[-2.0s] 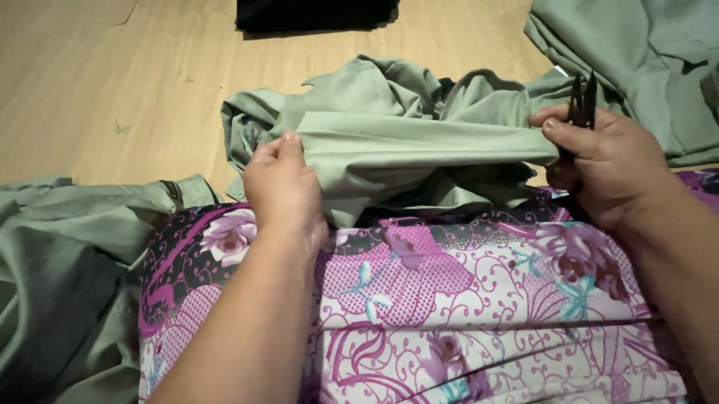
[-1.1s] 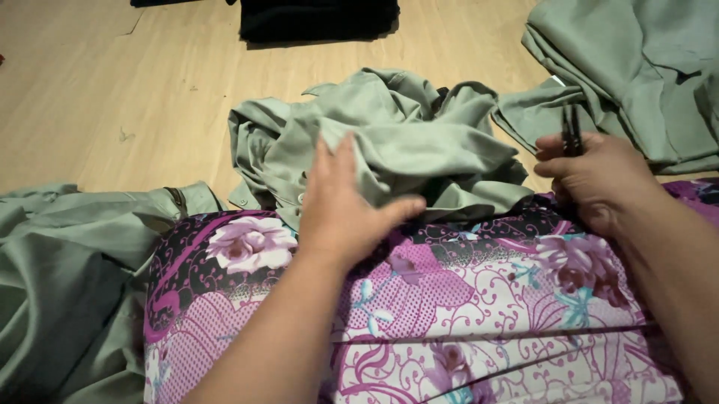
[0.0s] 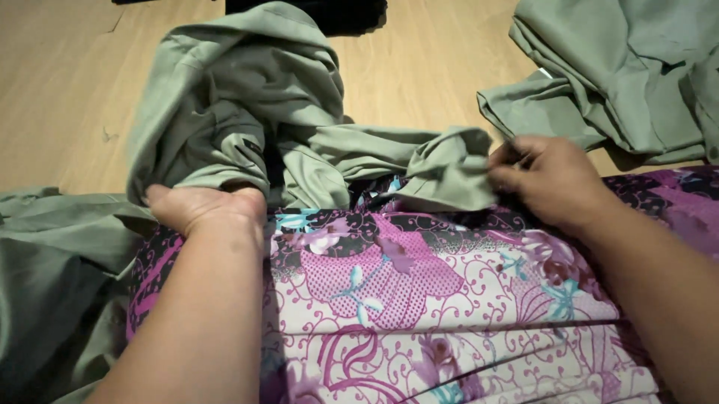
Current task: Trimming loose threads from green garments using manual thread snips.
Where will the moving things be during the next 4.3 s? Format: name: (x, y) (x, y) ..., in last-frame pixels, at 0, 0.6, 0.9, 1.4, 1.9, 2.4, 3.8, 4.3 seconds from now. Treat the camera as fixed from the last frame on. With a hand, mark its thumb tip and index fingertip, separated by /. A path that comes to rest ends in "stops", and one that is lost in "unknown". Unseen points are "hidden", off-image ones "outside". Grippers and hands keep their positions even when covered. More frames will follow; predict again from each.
green button-up shirt: (281, 123) (358, 110) (352, 116) (366, 128) (343, 132) (367, 126) (363, 112) (362, 121)
black thread snips: (515, 157) (572, 164) (578, 166) (569, 149) (559, 128) (624, 121) (610, 133) (606, 134)
left hand: (155, 182)/(184, 151) (350, 146)/(271, 97) (447, 169)/(423, 96) (511, 118)/(499, 121) (448, 149)/(480, 153) (419, 168)/(413, 164) (361, 104)/(395, 141) (464, 152)/(460, 159)
right hand: (488, 178)/(489, 171) (575, 107)/(579, 101) (597, 110)/(573, 103) (575, 134)/(552, 127) (557, 115)/(528, 135) (578, 107)/(607, 113) (585, 104)/(593, 107) (587, 109)/(592, 111)

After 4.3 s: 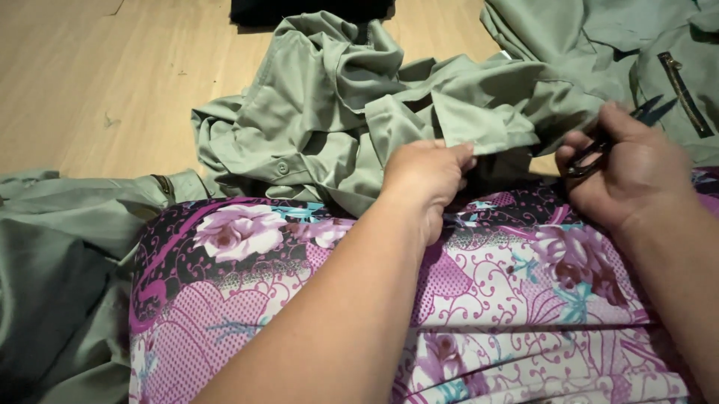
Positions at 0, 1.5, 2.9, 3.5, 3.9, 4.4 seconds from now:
black thread snips: (618, 132) (555, 136) (588, 122) (552, 132) (548, 133) (628, 120)
left hand: (474, 147)/(470, 154) (381, 164)/(405, 157) (443, 181)/(406, 154) (381, 158)/(374, 139) (393, 144)/(391, 149) (406, 165)/(398, 174)
right hand: (599, 107)/(604, 110) (511, 159)/(519, 138) (554, 119)/(558, 120) (505, 152)/(524, 142) (502, 155)/(516, 147) (577, 129)/(600, 122)

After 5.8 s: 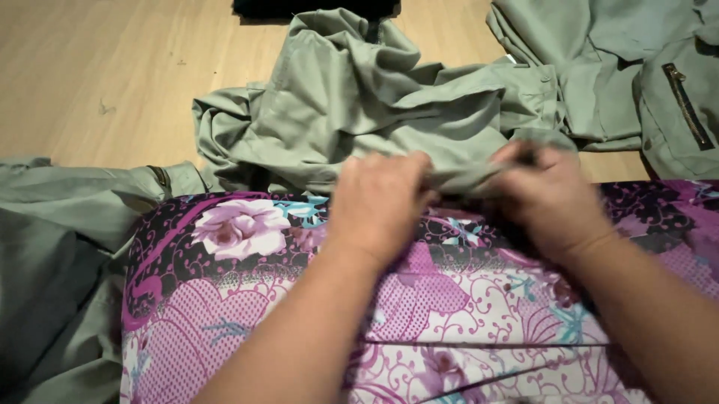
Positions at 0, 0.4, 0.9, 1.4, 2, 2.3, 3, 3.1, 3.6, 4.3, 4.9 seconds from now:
black thread snips: (528, 159) (608, 127) (611, 147) (616, 134) (622, 136) (616, 138) (626, 135) (626, 135) (574, 143) (485, 171) (476, 172)
left hand: (438, 199)/(418, 184) (326, 129)/(330, 147) (357, 173)/(345, 164) (314, 145)/(315, 153) (487, 172)/(489, 151) (435, 131)/(440, 145) (446, 161)/(459, 169) (395, 151)/(413, 163) (372, 145)/(380, 151) (435, 159)/(431, 160) (447, 169)/(433, 171)
right hand: (488, 181)/(491, 175) (569, 150)/(581, 148) (567, 151)/(587, 133) (584, 143)/(573, 140) (581, 150)/(576, 142) (579, 152)/(571, 144) (583, 146)/(582, 140) (584, 146)/(582, 139) (551, 144)/(543, 124) (492, 186)/(483, 154) (456, 172)/(455, 165)

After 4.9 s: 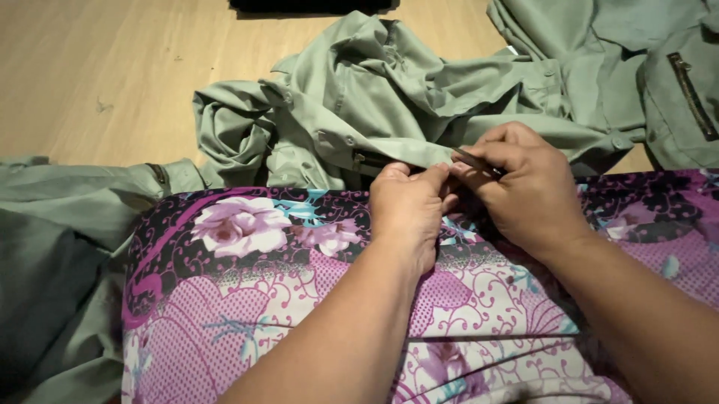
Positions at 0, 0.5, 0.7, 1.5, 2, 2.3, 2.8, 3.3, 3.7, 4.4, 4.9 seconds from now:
black thread snips: (479, 165) (458, 185) (459, 186) (477, 145) (466, 150) (465, 151) (481, 168) (492, 180) (482, 189) (498, 177) (545, 154)
left hand: (449, 162)/(435, 164) (441, 181)/(427, 172) (448, 181)/(433, 175) (434, 135)/(425, 143) (444, 151)/(433, 150) (447, 150)/(435, 153) (357, 125)/(342, 144) (315, 137)/(315, 133) (289, 115)/(282, 115) (297, 109)/(306, 103) (414, 133)/(434, 143)
right hand: (459, 165)/(457, 157) (467, 191)/(456, 177) (466, 191)/(461, 182) (472, 160)/(479, 126) (470, 161)/(476, 146) (470, 160)/(473, 152) (489, 176)/(481, 167) (514, 162)/(493, 168) (487, 185)/(484, 179) (522, 191)/(514, 181) (517, 156)/(523, 137)

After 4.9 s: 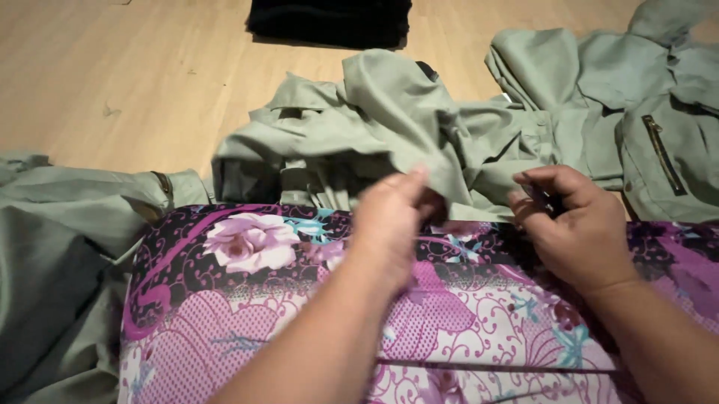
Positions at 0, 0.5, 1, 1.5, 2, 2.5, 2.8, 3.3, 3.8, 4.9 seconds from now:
green button-up shirt: (382, 137) (401, 138) (418, 144) (414, 141) (411, 141) (411, 141) (410, 144) (420, 148) (421, 156) (414, 150)
black thread snips: (539, 196) (543, 172) (546, 170) (516, 168) (514, 167) (542, 176) (534, 181) (551, 181) (596, 157) (588, 163)
left hand: (424, 168)/(440, 179) (495, 160)/(505, 167) (504, 171)/(504, 175) (479, 143)/(487, 149) (483, 143)/(493, 151) (482, 149)/(495, 154) (467, 182)/(465, 211) (418, 159)/(415, 166) (447, 125)/(434, 155) (542, 192)/(533, 190)
right hand: (514, 196)/(520, 180) (512, 183)/(521, 164) (523, 177)/(519, 178) (518, 182)/(521, 167) (519, 179)/(524, 165) (529, 174)/(537, 155) (508, 190)/(505, 177) (518, 185)/(508, 170) (550, 157)/(553, 159) (541, 172)/(544, 177)

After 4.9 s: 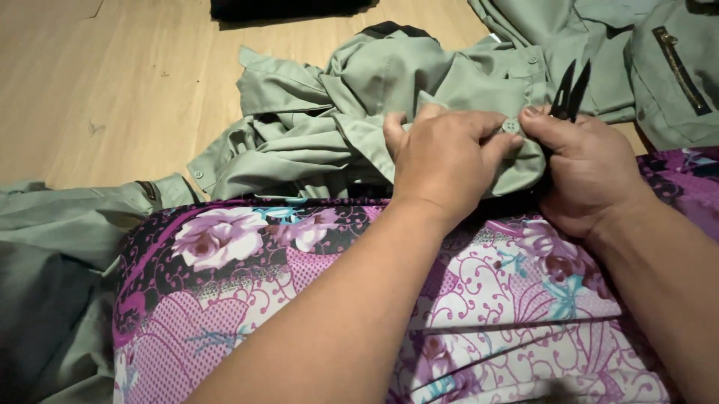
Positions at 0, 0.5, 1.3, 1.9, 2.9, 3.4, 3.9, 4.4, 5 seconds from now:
green button-up shirt: (376, 114) (365, 109) (359, 110) (357, 113) (385, 115) (385, 121) (354, 118) (392, 115) (391, 127)
black thread snips: (568, 97) (501, 118) (499, 126) (550, 112) (526, 154) (551, 136) (516, 134) (586, 92) (489, 119)
left hand: (518, 138)/(512, 138) (471, 116)/(451, 131) (473, 124)/(459, 142) (492, 138)/(469, 103) (357, 97)/(358, 104) (301, 96)/(294, 110) (455, 150)/(458, 143) (444, 161)/(445, 152) (479, 206)/(461, 192)
right hand: (518, 116)/(521, 121) (510, 141)/(506, 106) (506, 141)/(497, 117) (511, 134)/(511, 129) (489, 177)/(481, 148) (563, 153)/(551, 135) (465, 140)/(465, 103) (550, 110)/(548, 109) (460, 136)/(485, 131)

